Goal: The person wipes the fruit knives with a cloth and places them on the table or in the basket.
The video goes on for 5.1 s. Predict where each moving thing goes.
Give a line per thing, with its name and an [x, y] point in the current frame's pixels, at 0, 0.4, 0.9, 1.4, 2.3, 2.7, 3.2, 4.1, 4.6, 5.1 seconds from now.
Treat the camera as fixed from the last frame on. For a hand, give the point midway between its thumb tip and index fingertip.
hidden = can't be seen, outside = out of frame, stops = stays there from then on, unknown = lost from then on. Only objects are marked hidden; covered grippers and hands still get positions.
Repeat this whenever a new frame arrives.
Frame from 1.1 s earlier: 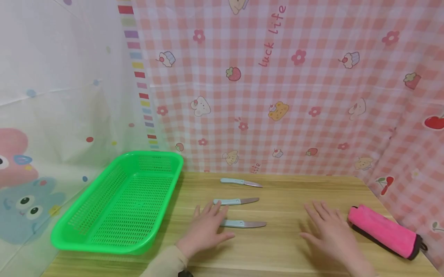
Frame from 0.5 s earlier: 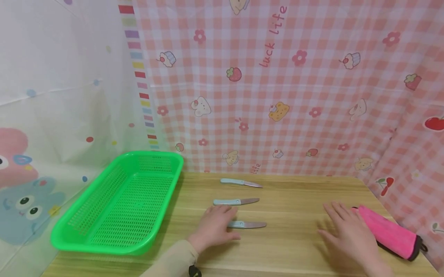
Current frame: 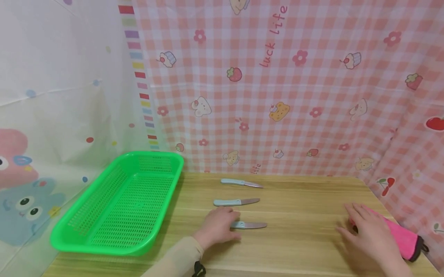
fruit knife with light blue handle: [244, 225] [244, 225] [244, 226] [244, 229] [241, 213] [237, 211] [233, 207] stops
pink cloth with black trim: [391, 230] [391, 230] [384, 233] [383, 233] [381, 232] [380, 232] [380, 231] [376, 237] [357, 239] [314, 215]
left hand: [239, 223] [236, 225] [237, 224] [236, 225] [237, 213] [236, 210] [232, 206] stops
right hand: [333, 213] [344, 211] [351, 208] [353, 209] [353, 210] [352, 213] [351, 215] [347, 217] [331, 219] [299, 203]

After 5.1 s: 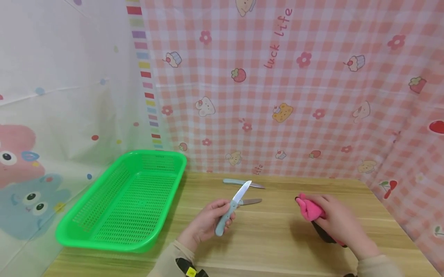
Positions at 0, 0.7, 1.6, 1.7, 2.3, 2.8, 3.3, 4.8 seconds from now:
fruit knife with light blue handle: [233, 205] [235, 207] [237, 213] [237, 213] [240, 214] [238, 212] [236, 211] [238, 216]
pink cloth with black trim: [317, 215] [268, 209] [266, 210] [266, 210] [275, 204] [286, 200] [287, 197] [270, 209]
left hand: [234, 202] [235, 204] [238, 208] [238, 209] [239, 210] [238, 209] [236, 208] [239, 210]
right hand: [301, 203] [262, 202] [249, 206] [249, 206] [259, 201] [272, 193] [275, 190] [252, 206]

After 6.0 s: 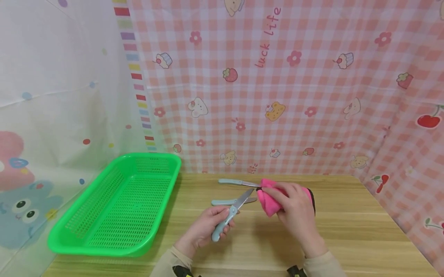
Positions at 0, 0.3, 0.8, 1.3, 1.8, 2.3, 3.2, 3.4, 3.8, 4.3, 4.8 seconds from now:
fruit knife with light blue handle: [233, 212] [230, 209] [232, 211] [233, 215] [235, 215] [236, 214] [232, 209] [230, 207] [226, 202] [226, 200] [229, 205]
pink cloth with black trim: [282, 198] [282, 198] [267, 207] [262, 211] [268, 207] [279, 200] [282, 197] [283, 197] [284, 196] [283, 196] [269, 207]
left hand: [233, 208] [230, 205] [233, 207] [236, 209] [235, 211] [236, 213] [232, 207] [230, 205] [227, 200] [225, 198] [229, 200]
right hand: [267, 193] [266, 193] [249, 204] [240, 209] [251, 203] [263, 196] [271, 191] [273, 190] [274, 190] [272, 191] [249, 203]

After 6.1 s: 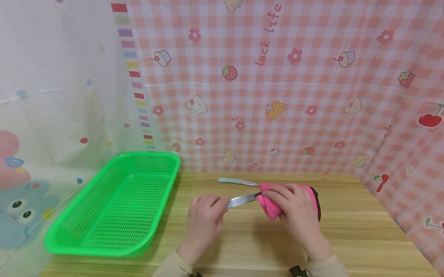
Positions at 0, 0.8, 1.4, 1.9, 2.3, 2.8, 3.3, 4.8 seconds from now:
pink cloth with black trim: [287, 201] [280, 202] [266, 211] [264, 211] [271, 207] [284, 202] [289, 201] [266, 211]
right hand: [267, 195] [260, 198] [241, 208] [238, 209] [249, 205] [260, 198] [268, 195] [243, 209]

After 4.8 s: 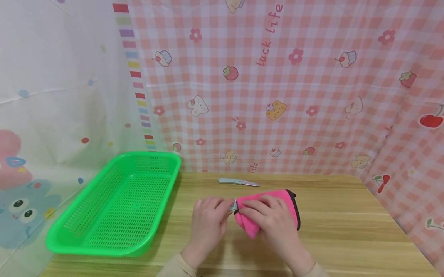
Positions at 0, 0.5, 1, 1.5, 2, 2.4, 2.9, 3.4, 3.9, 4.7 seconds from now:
fruit knife with light blue handle: [232, 207] [230, 205] [228, 204] [228, 204] [224, 199] [209, 178] [167, 162] [141, 163] [127, 176] [127, 194]
pink cloth with black trim: [266, 211] [279, 205] [285, 202] stops
left hand: [231, 201] [231, 200] [229, 199] [228, 199] [224, 196] [209, 176] [171, 160] [144, 162] [130, 174] [130, 190]
right hand: [244, 209] [256, 201] [264, 198] [272, 194] stops

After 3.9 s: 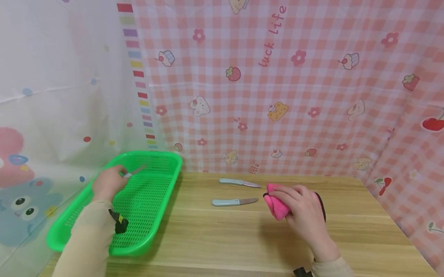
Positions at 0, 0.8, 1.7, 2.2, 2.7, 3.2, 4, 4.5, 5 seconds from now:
fruit knife with light blue handle: [128, 175] [128, 193] [126, 198] stops
left hand: [131, 174] [131, 189] unknown
right hand: [273, 196] [272, 197] [273, 197] [274, 197] [283, 193] stops

